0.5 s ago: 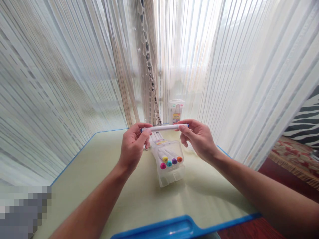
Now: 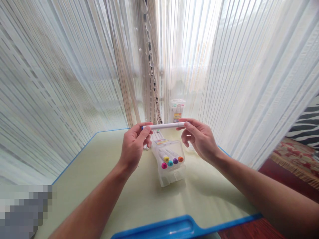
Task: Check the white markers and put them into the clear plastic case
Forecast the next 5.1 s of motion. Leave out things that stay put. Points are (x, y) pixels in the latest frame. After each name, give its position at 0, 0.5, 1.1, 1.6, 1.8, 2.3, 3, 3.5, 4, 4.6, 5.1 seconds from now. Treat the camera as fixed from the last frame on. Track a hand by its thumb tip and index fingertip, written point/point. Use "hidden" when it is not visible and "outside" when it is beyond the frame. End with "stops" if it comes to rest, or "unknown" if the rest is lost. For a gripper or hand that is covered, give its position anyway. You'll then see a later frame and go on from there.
left hand: (152, 128)/(153, 126) (155, 130)/(153, 129) (157, 131)/(154, 131) (149, 126)/(152, 125) (146, 125)/(152, 124) (150, 127)/(153, 128) (155, 129)/(154, 131) (154, 130)/(153, 129) (157, 131)/(156, 131) (152, 127)/(155, 127) (154, 127)/(155, 133)
right hand: (184, 123)/(179, 122) (180, 127)/(180, 126) (180, 126)/(181, 127) (185, 122)/(180, 122) (186, 121)/(179, 120) (184, 122)/(180, 123) (182, 125)/(180, 127) (181, 125)/(178, 124) (179, 129)/(182, 128) (184, 123)/(181, 125) (181, 126)/(182, 129)

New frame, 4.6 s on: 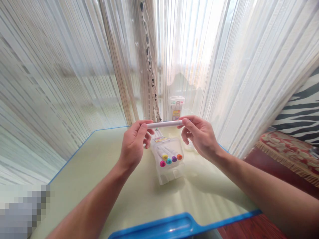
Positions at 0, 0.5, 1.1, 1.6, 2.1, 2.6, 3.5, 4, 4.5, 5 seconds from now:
white marker with blue ends: (165, 124) (166, 127) (165, 124) (165, 124) (165, 126) (163, 123) (163, 122) (169, 129) (161, 124) (164, 127)
left hand: (150, 124)/(153, 124) (152, 124)/(153, 130) (154, 127)/(153, 124) (149, 124)/(152, 124) (153, 127)/(152, 125) (147, 126)/(148, 123) (155, 128)/(152, 121) (167, 140)/(164, 130) (152, 125)/(151, 123) (151, 129)/(150, 128)
right hand: (183, 120)/(180, 121) (180, 123)/(181, 126) (180, 123)/(179, 122) (184, 118)/(178, 119) (178, 124)/(177, 125) (183, 119)/(180, 120) (181, 120)/(178, 120) (179, 123)/(174, 123) (181, 120)/(179, 122) (177, 132)/(176, 124)

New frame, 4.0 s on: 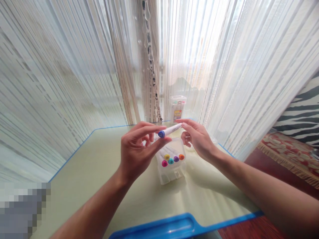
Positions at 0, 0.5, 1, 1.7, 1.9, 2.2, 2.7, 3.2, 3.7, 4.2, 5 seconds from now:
white marker with blue ends: (171, 129) (163, 124) (166, 127) (165, 125) (166, 128) (166, 125) stops
left hand: (169, 140)/(167, 130) (154, 125)/(153, 123) (153, 129)/(152, 127) (159, 131)/(153, 125) (165, 137)/(158, 128) (159, 131)/(154, 126) (154, 128)/(150, 125) (159, 132)/(156, 125) (157, 129)/(154, 128) (157, 130)/(154, 129) (159, 131)/(154, 127)
right hand: (181, 123)/(175, 123) (184, 120)/(181, 122) (180, 132)/(178, 124) (180, 126)/(178, 125) (179, 129)/(177, 127) (181, 126)/(179, 124) (185, 121)/(182, 119) (183, 123)/(180, 121) (184, 123)/(183, 120) (183, 125)/(183, 120) (182, 124)/(179, 123)

